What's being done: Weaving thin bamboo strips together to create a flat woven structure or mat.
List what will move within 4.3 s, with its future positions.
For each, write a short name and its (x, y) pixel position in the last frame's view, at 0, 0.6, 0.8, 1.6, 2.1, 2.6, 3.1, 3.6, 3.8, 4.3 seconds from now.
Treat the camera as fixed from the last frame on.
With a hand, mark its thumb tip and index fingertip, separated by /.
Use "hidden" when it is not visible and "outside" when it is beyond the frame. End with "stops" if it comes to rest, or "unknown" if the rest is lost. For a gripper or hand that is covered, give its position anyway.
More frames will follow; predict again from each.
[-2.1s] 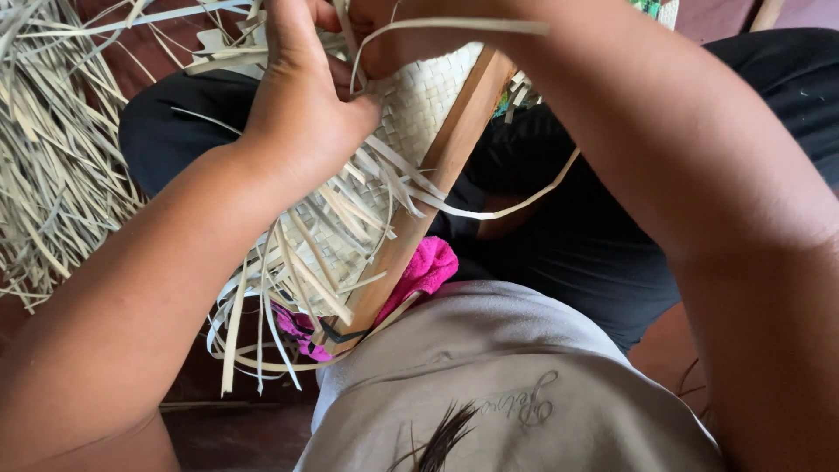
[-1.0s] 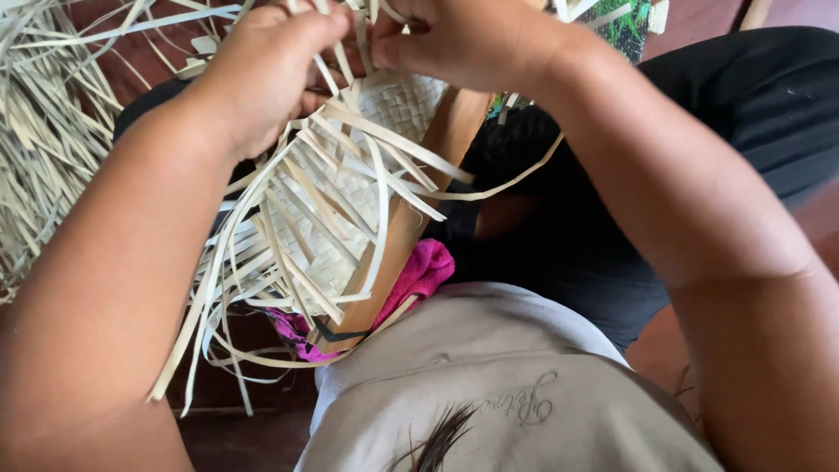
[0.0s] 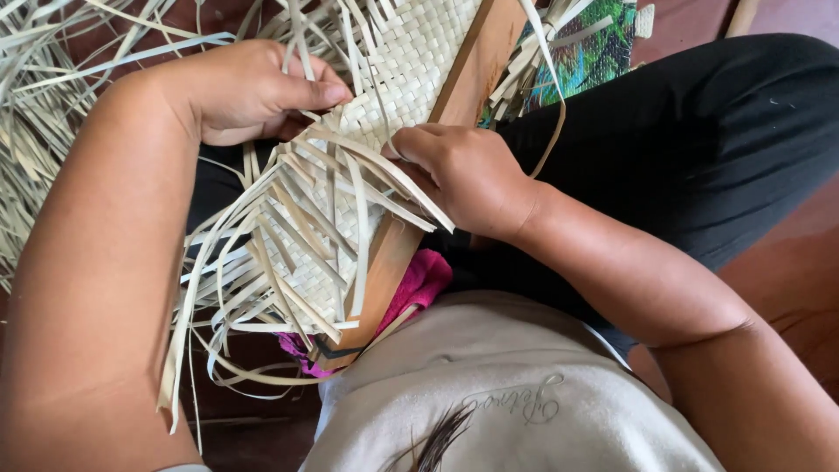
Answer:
woven bamboo mat with wooden clamp: (372, 164) (376, 163) (378, 163) (376, 163) (375, 164) (372, 165) (367, 166) (364, 165) (365, 159) (370, 147)
left hand: (335, 101)/(340, 110) (332, 99)/(318, 109) (329, 106)/(330, 106) (335, 101)/(351, 105) (348, 98)/(354, 113) (349, 103)/(365, 99) (352, 95)/(364, 97) (333, 110)/(332, 96) (329, 103)/(309, 87) (331, 79)/(337, 80)
right hand: (406, 166)/(398, 154) (377, 202)/(358, 170) (381, 206)/(359, 174) (383, 206)/(360, 175) (381, 202)/(363, 180) (417, 168)/(396, 177) (375, 108)/(376, 90) (372, 47)/(360, 39) unknown

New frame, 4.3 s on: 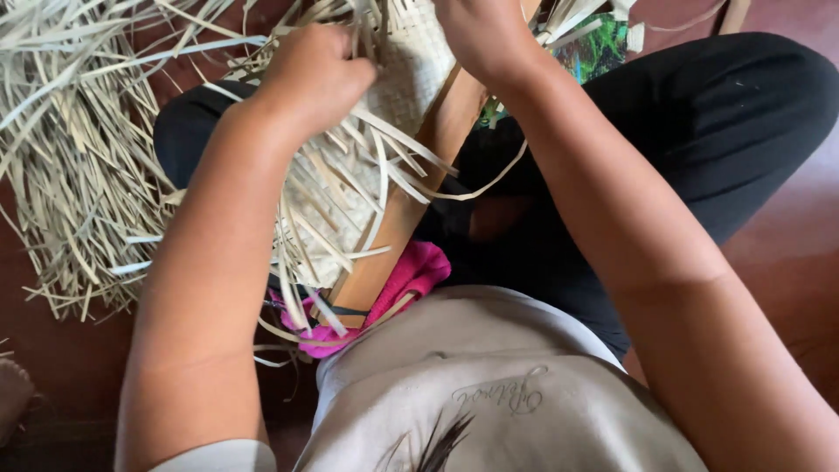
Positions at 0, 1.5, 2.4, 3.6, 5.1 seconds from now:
woven bamboo mat with wooden clamp: (387, 138) (385, 156) stops
left hand: (357, 73)/(361, 75) (371, 113)/(370, 95) (368, 108)/(377, 91) (369, 100)/(356, 107) (374, 117)/(352, 104)
right hand: outside (394, 69)/(379, 39) (384, 76)/(389, 75) (403, 74)/(370, 50) (398, 76)/(384, 67)

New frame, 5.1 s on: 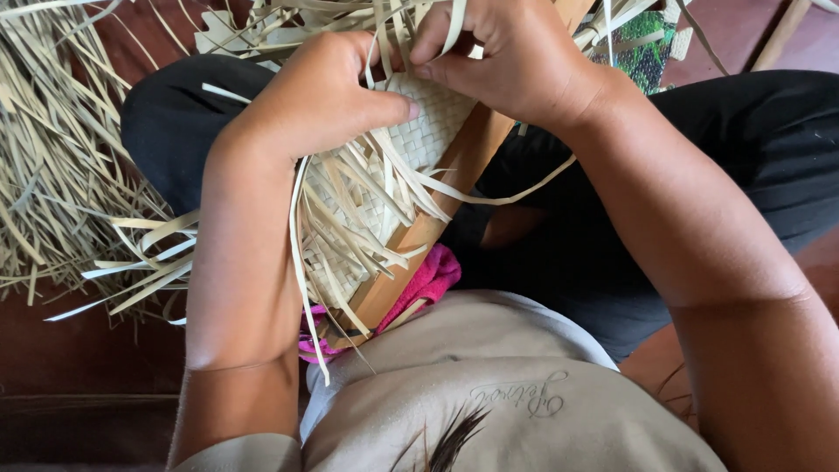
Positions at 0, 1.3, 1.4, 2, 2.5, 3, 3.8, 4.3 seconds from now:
left hand: (399, 110)/(375, 94) (403, 109)/(386, 86) (401, 109)/(392, 77) (394, 110)/(396, 63) (402, 109)/(384, 79) (397, 106)/(396, 68) (389, 97)/(399, 80) (391, 92)/(395, 74)
right hand: (432, 68)/(420, 57) (437, 73)/(429, 68) (437, 70)/(424, 66) (425, 66)/(409, 67) (431, 56)/(425, 46) (419, 57)/(423, 51) (429, 102)/(437, 81) (442, 146)/(442, 143)

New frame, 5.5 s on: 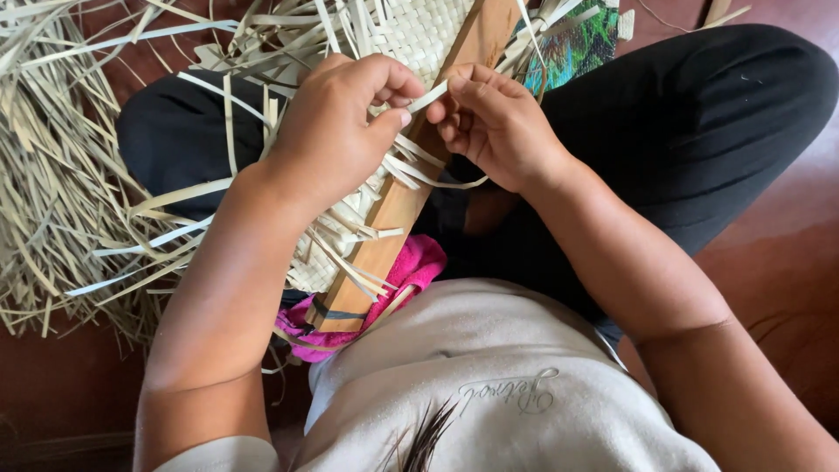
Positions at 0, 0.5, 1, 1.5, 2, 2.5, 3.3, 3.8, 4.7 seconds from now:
left hand: (396, 116)/(412, 97) (407, 93)/(413, 75) outside outside/(347, 3) (412, 118)/(407, 114) (409, 104)/(409, 91) (403, 87)/(400, 82) (386, 89)/(402, 78) (394, 79)/(403, 64)
right hand: (462, 82)/(449, 88) (456, 91)/(449, 98) (448, 120)/(443, 125) (453, 115)/(448, 119) (453, 80)/(447, 89) (457, 74)/(450, 76) (409, 116)/(410, 100) (413, 80)/(408, 87) (414, 88)/(418, 86)

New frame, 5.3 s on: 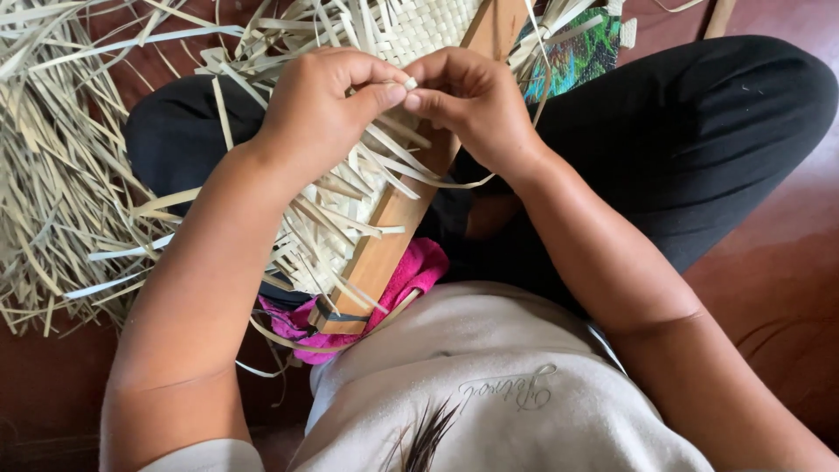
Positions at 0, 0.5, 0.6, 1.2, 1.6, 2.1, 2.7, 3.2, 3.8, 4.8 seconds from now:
left hand: (397, 92)/(401, 86) (394, 91)/(394, 84) (395, 91)/(391, 80) (392, 87)/(397, 77) (385, 93)/(397, 87) (396, 97)/(396, 97) (346, 71)/(326, 41) (359, 104)/(350, 93) (354, 85)/(360, 88) (375, 89)/(360, 100)
right hand: (406, 101)/(406, 86) (413, 91)/(402, 76) (417, 94)/(397, 75) (412, 81)/(416, 75) (433, 86)/(432, 75) (431, 91)/(430, 75) (451, 92)/(459, 83) (362, 28)/(377, 30) outside/(365, 12) (415, 106)/(406, 102)

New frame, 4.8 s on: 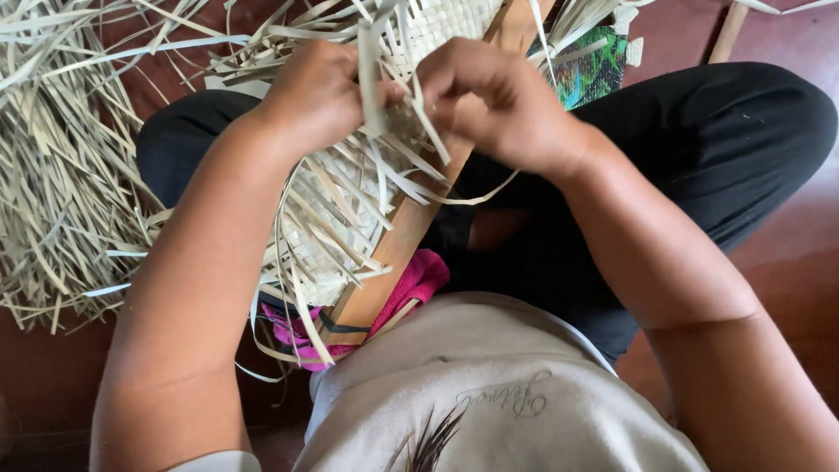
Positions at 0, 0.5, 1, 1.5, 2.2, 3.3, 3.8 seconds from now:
woven bamboo mat with wooden clamp: (391, 157) (389, 154) (386, 153) (387, 156) (406, 130) (386, 131) (399, 146)
thin pale bamboo strip: (422, 115) (422, 138) (429, 144) (447, 147) (94, 326) hidden hidden
left hand: (397, 96)/(381, 106) (385, 88)/(376, 74) (385, 82)/(398, 50) (374, 61)/(342, 64) (316, 33)/(301, 34) (355, 105)/(324, 108) (393, 104)/(359, 121)
right hand: (438, 113)/(429, 109) (426, 57)/(411, 52) (416, 78)/(403, 56) (381, 73)/(373, 74) (174, 263)/(175, 274) (467, 133)/(438, 102) (443, 168)/(439, 137)

